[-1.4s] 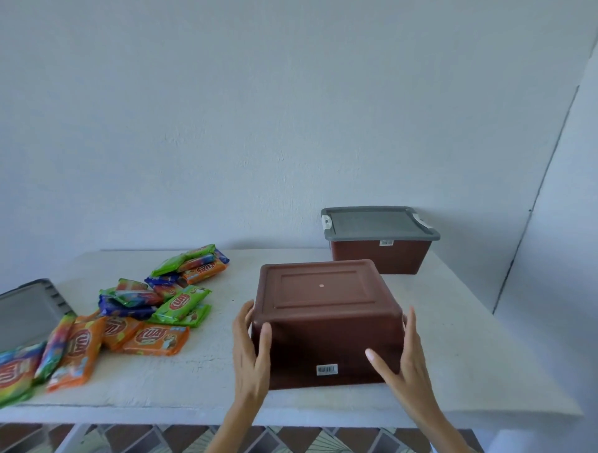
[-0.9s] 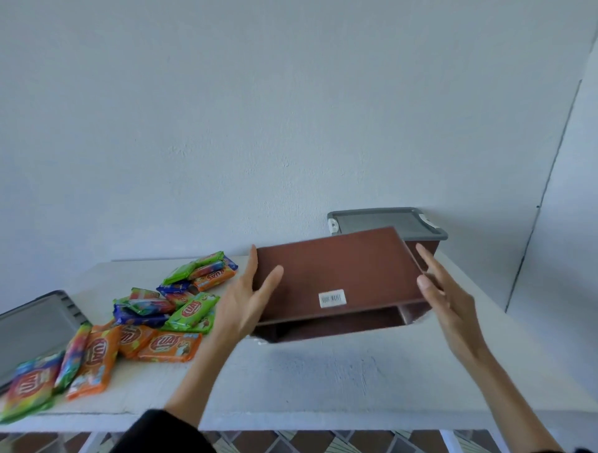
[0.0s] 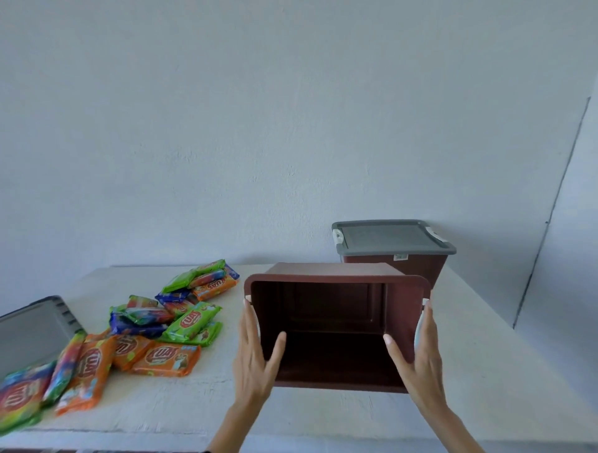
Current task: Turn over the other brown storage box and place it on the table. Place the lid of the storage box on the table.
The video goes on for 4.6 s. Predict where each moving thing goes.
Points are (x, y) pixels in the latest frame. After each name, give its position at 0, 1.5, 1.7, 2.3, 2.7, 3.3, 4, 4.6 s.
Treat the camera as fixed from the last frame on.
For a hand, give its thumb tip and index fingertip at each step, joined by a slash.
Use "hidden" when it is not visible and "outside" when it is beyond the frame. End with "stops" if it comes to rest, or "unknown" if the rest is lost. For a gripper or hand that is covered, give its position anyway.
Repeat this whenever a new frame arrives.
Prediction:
brown storage box: (336, 327) (324, 343) (325, 342) (329, 340) (314, 325) stops
gray box lid: (33, 336) (33, 336) (33, 336) (33, 336) (33, 336) (33, 336) outside outside
left hand: (289, 330)/(244, 292) (263, 310)/(258, 281) (261, 309)/(257, 282) (268, 310)/(264, 292) (230, 303)/(233, 285) outside outside outside
right hand: (382, 335)/(427, 295) (380, 305)/(378, 292) (389, 309)/(384, 297) (383, 314)/(381, 297) (338, 295)/(335, 279) (83, 317)/(89, 299) (31, 325)/(33, 313) (39, 298)/(52, 266)

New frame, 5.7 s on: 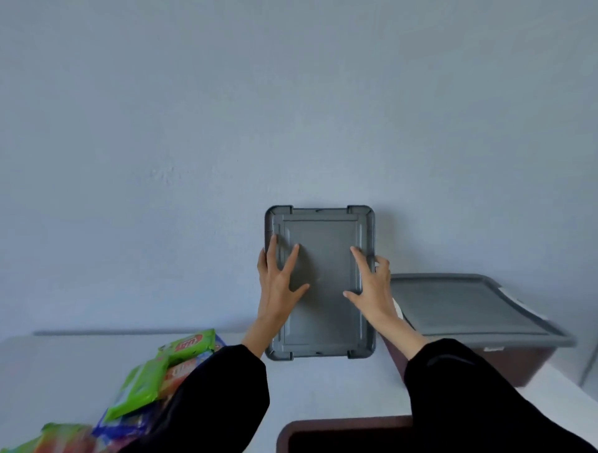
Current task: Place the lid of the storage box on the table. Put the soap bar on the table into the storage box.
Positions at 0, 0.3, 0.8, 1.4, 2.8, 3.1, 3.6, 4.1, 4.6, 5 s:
rainbow soap bar: outside outside outside outside outside (103, 425) (274, 350) outside outside outside
left hand: (305, 287)/(297, 245) (304, 293)/(298, 252) (279, 290)/(280, 273) outside outside outside outside/(186, 407) outside outside outside/(363, 436)
right hand: (344, 291)/(354, 246) (344, 296)/(354, 254) (335, 292)/(336, 263) outside/(87, 420) outside outside/(47, 418) (242, 427)/(225, 335) outside outside outside/(398, 420)

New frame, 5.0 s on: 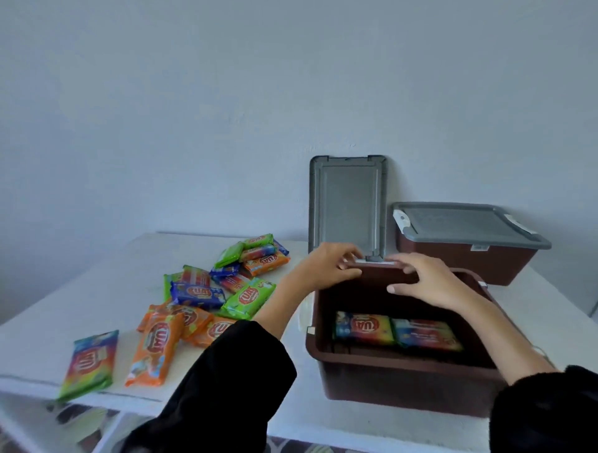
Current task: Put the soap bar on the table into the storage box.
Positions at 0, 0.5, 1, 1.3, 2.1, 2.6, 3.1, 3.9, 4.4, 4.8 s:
orange soap bar: (155, 348) (155, 348) (157, 343) (156, 351) (302, 269) (374, 303) (372, 319) (372, 326) stops
orange soap bar: (217, 331) (217, 331) (222, 343) (221, 350) (371, 269) (430, 293) (432, 323) (424, 335) stops
left hand: (359, 271)/(360, 260) (171, 323)/(165, 300) (174, 355)/(163, 317) (175, 354)/(164, 315) (303, 288)/(320, 248) (370, 319)/(391, 289) (364, 333)/(386, 303) (363, 275)/(368, 265) (160, 282)/(162, 269) (123, 349)/(94, 329)
right hand: (386, 290)/(382, 256) (205, 328)/(208, 294) (221, 359)/(216, 319) (208, 369)/(208, 330) (355, 287)/(348, 249) (421, 313)/(401, 277) (428, 341)/(400, 304) (398, 301)/(389, 270) (223, 293)/(210, 263) (248, 323)/(217, 298)

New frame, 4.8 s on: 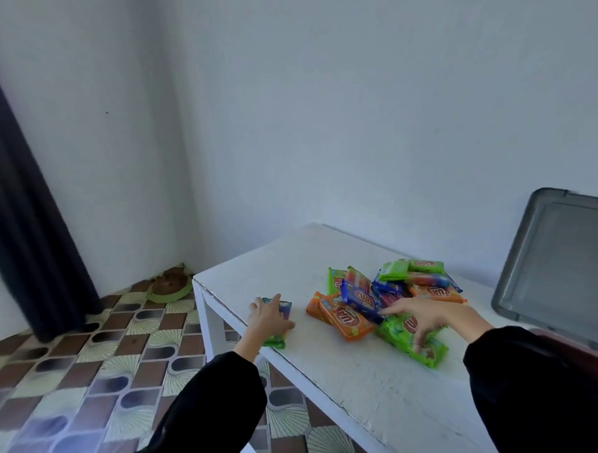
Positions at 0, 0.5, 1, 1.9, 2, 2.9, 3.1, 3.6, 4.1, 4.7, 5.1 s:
rainbow soap bar: (276, 322) (277, 317) (458, 290) outside outside hidden hidden hidden outside stops
green soap bar: (406, 329) (411, 323) (571, 301) outside outside hidden hidden hidden outside stops
blue soap bar: (361, 301) (361, 301) (361, 301) (361, 301) (361, 301) (361, 301) (371, 304) (374, 307) (465, 279) outside outside
green soap bar: (425, 351) (425, 351) (425, 351) (425, 351) (425, 351) (425, 351) (414, 337) (414, 335) (561, 302) outside outside
left hand: (295, 322)/(278, 295) (291, 315)/(281, 290) (462, 309)/(485, 273) outside outside (381, 302)/(386, 283) (375, 314)/(379, 293) (376, 317)/(384, 294) (475, 302)/(486, 271) outside outside
right hand: (413, 356)/(380, 312) (408, 340)/(384, 302) (559, 322)/(533, 264) outside outside (412, 317)/(408, 290) (403, 342)/(396, 308) (410, 353)/(394, 314) (557, 326)/(528, 269) outside outside

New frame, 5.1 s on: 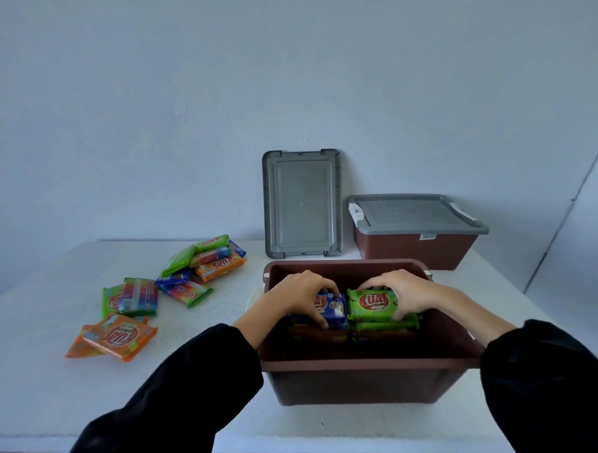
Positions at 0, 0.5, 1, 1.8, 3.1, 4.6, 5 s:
green soap bar: (380, 305) (369, 312) stops
orange soap bar: (120, 336) (120, 336) (115, 337) (119, 338) (152, 310) (324, 298) (324, 298)
rainbow soap bar: (188, 291) (188, 291) (185, 291) (187, 297) (256, 242) (380, 297) (378, 297)
left hand: (330, 323)/(339, 293) (221, 258)/(225, 245) (118, 355)/(133, 315) (131, 350)/(141, 311) (169, 321)/(182, 279) (329, 318)/(347, 284) (312, 319)/(342, 288)
right hand: (391, 323)/(357, 289) (255, 256)/(240, 231) (178, 306)/(171, 288) (188, 308)/(173, 283) (253, 256)/(222, 231) (374, 312)/(351, 283) (369, 311)/(350, 280)

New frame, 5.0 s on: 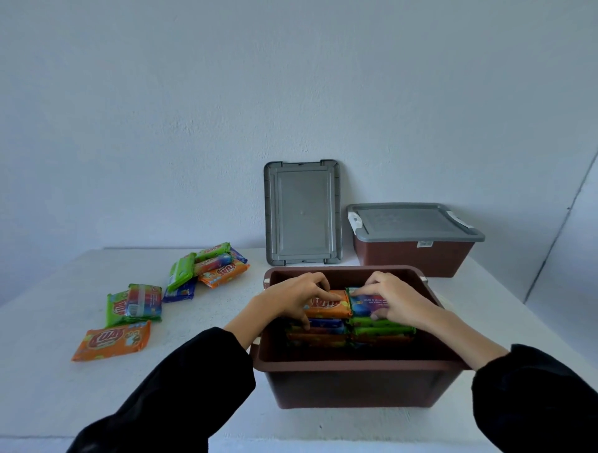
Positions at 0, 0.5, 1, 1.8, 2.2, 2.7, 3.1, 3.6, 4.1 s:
green soap bar: (181, 271) (181, 271) (181, 271) (181, 271) (181, 271) (180, 273) (180, 272) (250, 237) (321, 332)
rainbow soap bar: (213, 263) (213, 263) (213, 263) (213, 263) (213, 263) (210, 263) (219, 258) (305, 235) (387, 329)
left hand: (311, 324)/(340, 294) (324, 325)/(340, 291) (330, 321)/(341, 285) (234, 252)/(234, 240) (193, 260)/(182, 251) (194, 267)/(182, 256) (194, 273)/(184, 253) (261, 252)/(268, 220) (320, 353)/(354, 314)
right hand: (367, 316)/(348, 286) (368, 323)/(346, 283) (362, 318)/(346, 281) (270, 263)/(261, 238) (214, 252)/(210, 236) (206, 271)/(203, 259) (216, 272)/(200, 253) (295, 254)/(276, 220) (388, 358)/(345, 308)

